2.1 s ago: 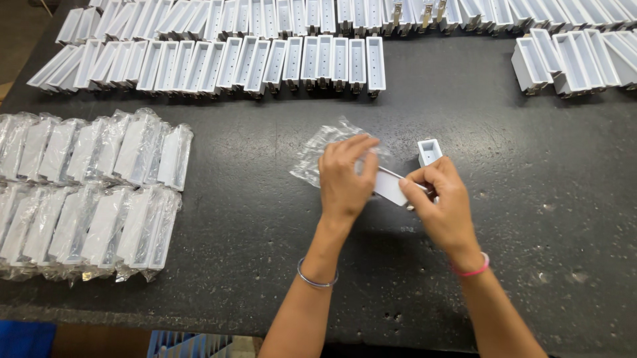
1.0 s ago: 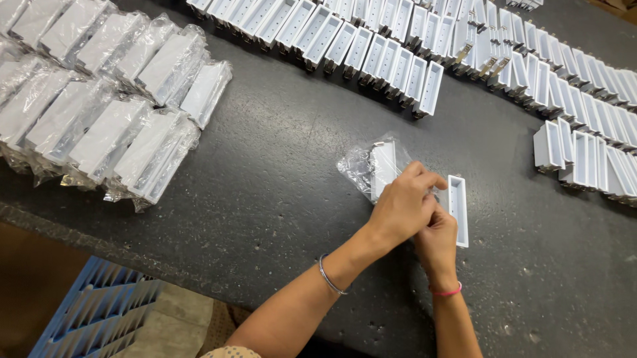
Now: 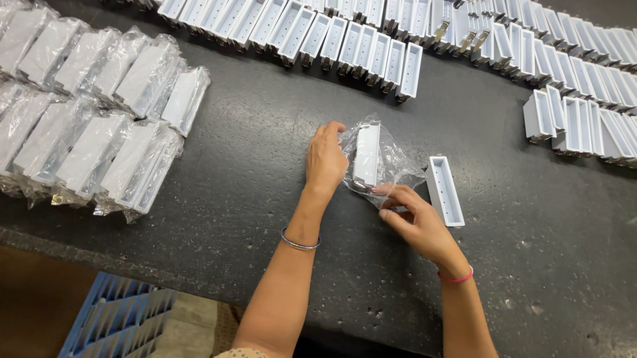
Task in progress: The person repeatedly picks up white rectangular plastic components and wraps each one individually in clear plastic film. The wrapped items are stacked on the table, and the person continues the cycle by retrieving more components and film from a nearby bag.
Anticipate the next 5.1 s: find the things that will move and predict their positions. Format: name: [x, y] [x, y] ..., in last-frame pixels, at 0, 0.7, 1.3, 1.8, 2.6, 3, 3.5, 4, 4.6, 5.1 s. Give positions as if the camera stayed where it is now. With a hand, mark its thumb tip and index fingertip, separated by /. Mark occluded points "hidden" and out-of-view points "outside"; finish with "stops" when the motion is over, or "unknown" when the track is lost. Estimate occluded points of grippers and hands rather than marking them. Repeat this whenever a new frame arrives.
white rectangular plastic component: [366, 156] [370, 168] [361, 217] [359, 213] [395, 206] [399, 212] [405, 203] [414, 201] [412, 231] [436, 188]
clear plastic film bag: [378, 164] [376, 158] [358, 215] [356, 211] [381, 198] [384, 205] [388, 194] [391, 185] [379, 222] [415, 170]
white rectangular plastic component: [445, 191] [445, 191] [445, 191] [450, 181] [527, 197] stops
left hand: [335, 149]/[341, 128] [375, 165]/[380, 132] [369, 193]/[363, 181] [366, 182]/[362, 169] [401, 183]/[397, 176] [408, 196]/[404, 184] [404, 172]/[395, 166] [361, 122]/[356, 122] [382, 157]/[384, 156] [401, 195]/[400, 170]
right hand: [381, 215]/[376, 192] [368, 193]/[370, 184] [412, 197]/[401, 187] [439, 196]/[465, 184] [429, 184]/[419, 170] [426, 198]/[422, 191] [423, 201]/[423, 175] [418, 192]/[408, 174] [413, 206]/[395, 193] [444, 178]/[431, 167]

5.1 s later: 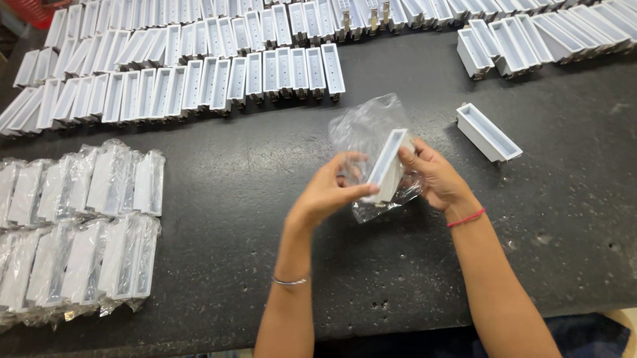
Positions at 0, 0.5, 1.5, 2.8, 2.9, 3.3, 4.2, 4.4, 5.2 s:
white rectangular plastic component: [387, 167] [370, 193] [370, 195] [371, 174] [372, 173] [370, 173] [369, 177] stops
clear plastic film bag: [374, 155] [364, 190] [371, 182] [375, 170] [378, 168] [377, 170] [374, 174] stops
left hand: [368, 184]/[360, 161] [356, 159]/[348, 154] [376, 171]/[359, 141] [371, 176]/[375, 150] [370, 177]/[381, 153] [367, 176]/[380, 155] [368, 176]/[373, 156] [370, 175]/[369, 155] [363, 175]/[372, 157]
right hand: [403, 151]/[392, 144] [376, 175]/[367, 163] [382, 182]/[372, 161] [385, 155]/[377, 152] [383, 156]/[377, 150] [380, 159]/[377, 154] [388, 162]/[378, 161] [384, 162]/[378, 158] [383, 164]/[372, 158]

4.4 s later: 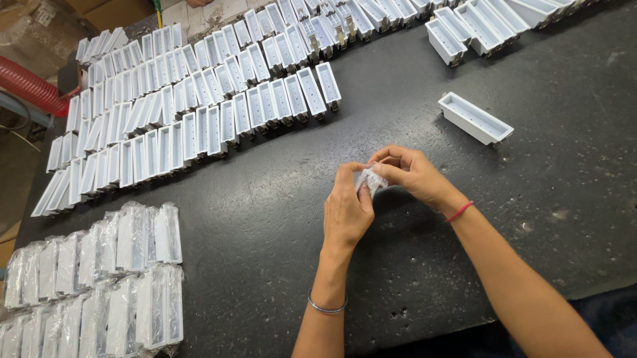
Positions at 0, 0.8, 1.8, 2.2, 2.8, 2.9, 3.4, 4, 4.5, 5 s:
white rectangular plastic component: [364, 187] [362, 188] [368, 185] [372, 185] [371, 189] [370, 189] [364, 190] [366, 194] [364, 197] [329, 167]
clear plastic film bag: [368, 183] [365, 184] [372, 181] [375, 182] [373, 184] [372, 185] [366, 187] [367, 195] [365, 197] [329, 165]
left hand: [365, 185]/[360, 166] [358, 186]/[361, 168] [370, 186]/[365, 162] [371, 185]/[374, 166] [371, 186]/[369, 169] [369, 185]/[366, 167] [372, 181]/[368, 179] [370, 182]/[357, 177] [367, 183]/[358, 171] [326, 165]/[323, 153]
right hand: [377, 169]/[371, 166] [376, 170]/[365, 167] [380, 171]/[370, 166] [379, 169]/[373, 162] [378, 171]/[371, 169] [379, 171]/[372, 169] [374, 172]/[372, 169] [385, 180]/[368, 165] [381, 176]/[368, 168] [393, 152]/[385, 145]

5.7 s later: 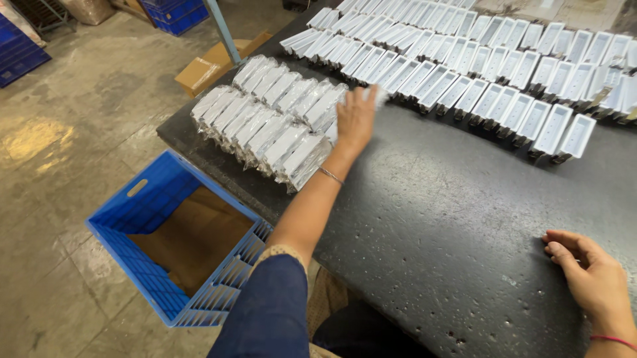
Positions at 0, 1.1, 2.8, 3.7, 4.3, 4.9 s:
white rectangular plastic component: [362, 105] [350, 117] hidden hidden [345, 127] [345, 127]
clear plastic film bag: [362, 105] [350, 117] hidden hidden [345, 127] [345, 127]
clear plastic film bag: hidden hidden hidden outside [623, 208] [569, 238]
left hand: [366, 110]/[377, 79] [360, 121]/[356, 74] unknown
right hand: [554, 245]/[551, 233] [550, 251]/[547, 238] outside outside outside outside

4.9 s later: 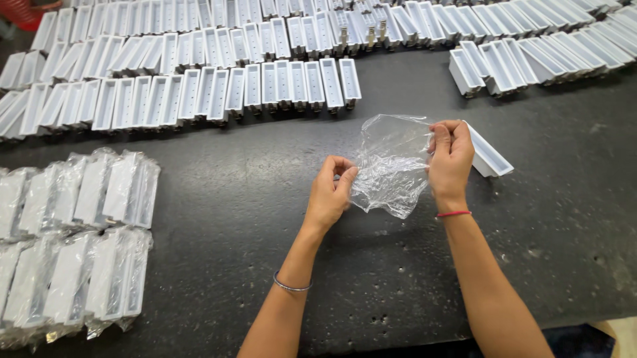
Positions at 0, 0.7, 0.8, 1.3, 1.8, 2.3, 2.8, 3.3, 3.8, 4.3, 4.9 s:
white rectangular plastic component: [488, 152] [488, 152] [488, 152] [488, 152] [488, 152] [488, 152] [488, 152] [488, 152] [488, 152] [463, 150] [382, 184]
clear plastic film bag: [391, 166] [346, 160] [336, 154] [347, 166] [348, 159] [347, 148] [343, 155] [331, 161] [317, 165] [312, 160] [317, 167]
left hand: [355, 173]/[350, 170] [316, 155]/[313, 151] [305, 153]/[302, 151] [305, 160]/[297, 162] [318, 181]/[316, 147] [328, 183]/[307, 138] [311, 183]/[295, 143] [344, 173]/[333, 153] [355, 185]/[344, 178] [337, 175]/[333, 171] [366, 182]/[364, 175]
right hand: [440, 124]/[435, 131] [380, 161]/[377, 148] [375, 163]/[370, 157] [396, 149]/[399, 148] [382, 162]/[379, 170] [400, 155]/[389, 152] [381, 179]/[383, 135] [362, 185]/[369, 144] [356, 195]/[356, 157] [448, 150]/[462, 132] [383, 182]/[371, 173]

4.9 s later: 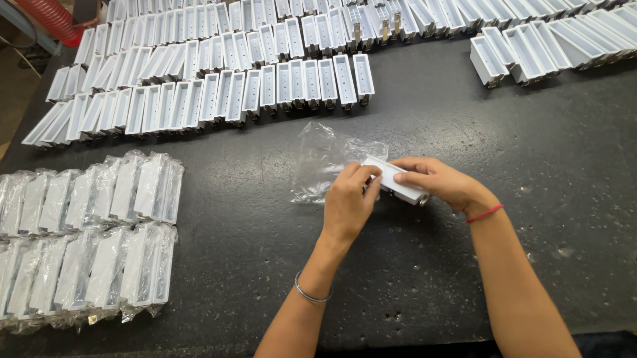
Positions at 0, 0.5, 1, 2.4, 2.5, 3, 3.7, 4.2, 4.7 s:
white rectangular plastic component: [395, 180] [377, 168] [343, 174] [358, 219] [370, 225] [370, 225] [373, 196] [390, 221] [397, 220]
clear plastic film bag: [328, 164] [333, 172] [344, 186] [358, 211] [368, 216] [376, 218] [359, 190] [358, 222] [364, 220]
left hand: [378, 178]/[376, 172] [376, 173]/[375, 167] [389, 177]/[388, 169] [344, 181]/[319, 157] [355, 180]/[323, 160] [374, 192]/[367, 187] [322, 146]/[309, 143] [350, 185]/[349, 156] [325, 164]/[328, 161]
right hand: [397, 178]/[386, 169] [401, 177]/[383, 166] [385, 183]/[374, 181] [388, 194]/[379, 190] [396, 180]/[388, 171] [402, 163]/[396, 157] [381, 174]/[372, 172] [383, 193]/[366, 190] [387, 189]/[372, 187]

